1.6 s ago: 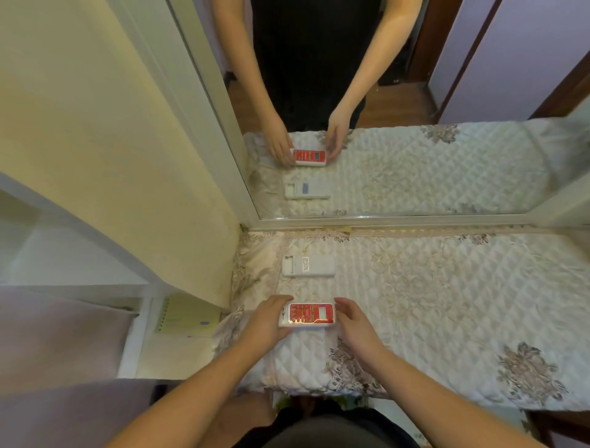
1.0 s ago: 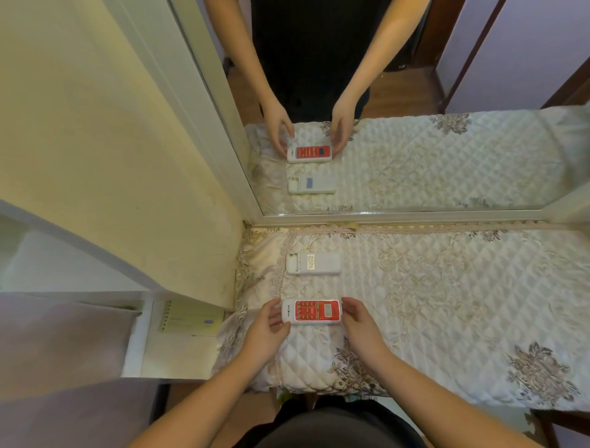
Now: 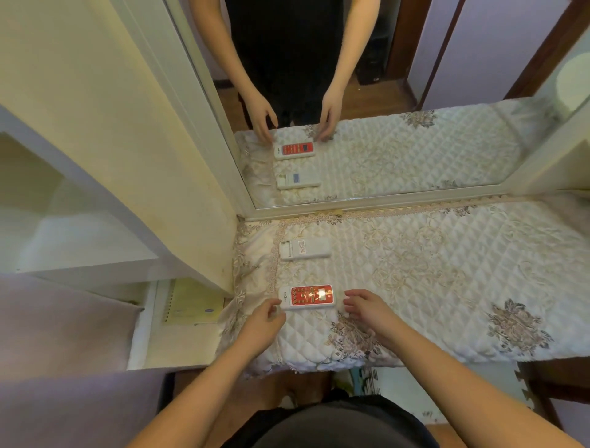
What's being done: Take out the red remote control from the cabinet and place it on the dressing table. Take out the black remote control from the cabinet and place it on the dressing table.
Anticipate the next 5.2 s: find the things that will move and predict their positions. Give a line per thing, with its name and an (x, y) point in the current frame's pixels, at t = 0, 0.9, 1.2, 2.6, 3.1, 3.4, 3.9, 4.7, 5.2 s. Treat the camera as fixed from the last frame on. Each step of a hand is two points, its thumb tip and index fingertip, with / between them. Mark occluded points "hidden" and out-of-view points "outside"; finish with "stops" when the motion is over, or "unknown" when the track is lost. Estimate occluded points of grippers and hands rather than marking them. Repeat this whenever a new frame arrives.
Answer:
left hand: (284, 311)/(282, 300) (356, 413)/(372, 368) outside unknown
right hand: (351, 298)/(343, 294) outside/(426, 424) outside unknown

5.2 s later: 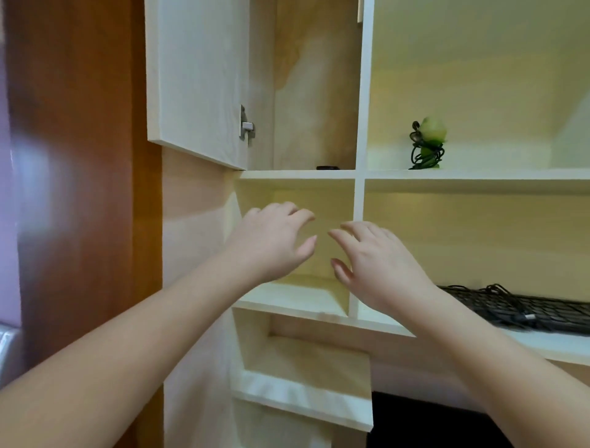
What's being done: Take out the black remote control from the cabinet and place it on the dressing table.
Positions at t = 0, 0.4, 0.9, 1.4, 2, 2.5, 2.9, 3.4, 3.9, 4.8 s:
black remote control: (327, 168) (327, 168) (327, 168) (329, 169) (306, 167) (302, 168) (300, 166) (285, 152) (295, 159) outside
left hand: (317, 232)/(314, 211) (313, 178)/(311, 166) (300, 156)/(305, 148) (320, 161)/(323, 173) (298, 161)/(280, 162) (286, 161)/(276, 157) (282, 161)/(271, 151) (278, 162)/(264, 148) (283, 187)/(275, 156) outside
right hand: (332, 259)/(332, 230) (331, 206)/(329, 183) (327, 155)/(316, 138) (340, 156)/(325, 136) (326, 161)/(314, 145) (328, 162)/(327, 173) (330, 159)/(325, 163) (323, 131)/(306, 123) (356, 114)/(342, 106) unknown

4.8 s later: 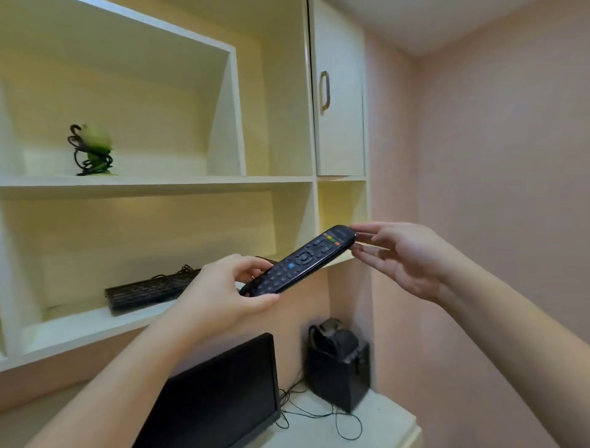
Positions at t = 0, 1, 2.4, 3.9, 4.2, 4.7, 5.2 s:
black remote control: (299, 262) outside hidden hidden hidden hidden hidden
left hand: (280, 296)/(278, 266) outside unknown
right hand: (371, 248)/(349, 232) outside unknown

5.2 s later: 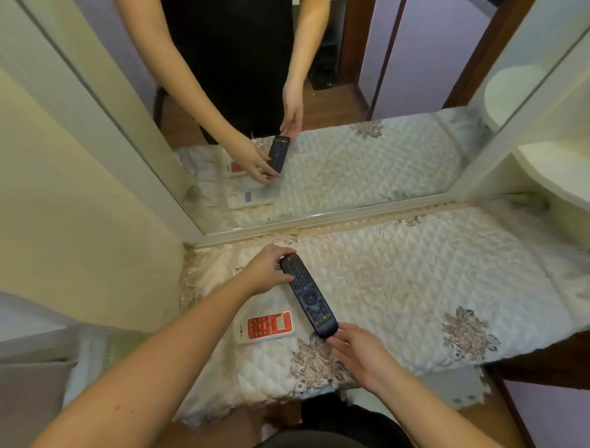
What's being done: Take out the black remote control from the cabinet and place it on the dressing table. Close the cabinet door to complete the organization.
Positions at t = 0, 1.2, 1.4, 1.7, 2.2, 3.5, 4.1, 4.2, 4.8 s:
left hand: (294, 279)/(293, 255) (296, 260)/(302, 245) (298, 260)/(302, 246) (293, 263)/(296, 249) (269, 305)/(271, 286) outside/(342, 436) outside outside outside
right hand: (337, 336)/(330, 328) (339, 330)/(335, 331) (340, 328)/(337, 329) (332, 329)/(326, 327) (328, 332)/(316, 330) outside outside outside outside

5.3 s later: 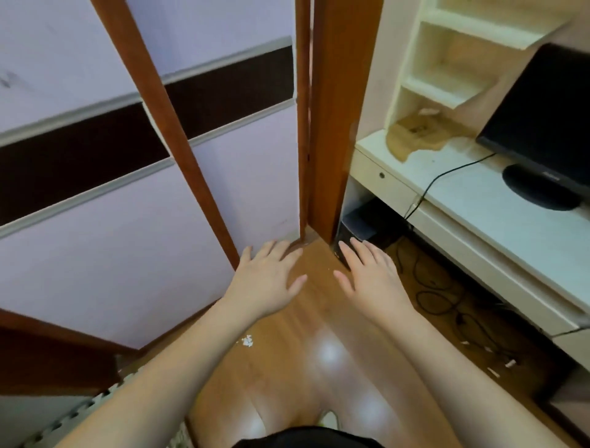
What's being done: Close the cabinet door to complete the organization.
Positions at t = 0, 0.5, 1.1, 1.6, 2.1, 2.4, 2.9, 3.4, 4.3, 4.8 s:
left hand: (307, 272)/(301, 244) (348, 168)/(345, 147) (365, 28)/(375, 9) outside outside outside outside outside outside outside
right hand: (335, 266)/(343, 238) (374, 175)/(386, 148) (400, 36)/(419, 10) outside outside outside outside outside outside outside

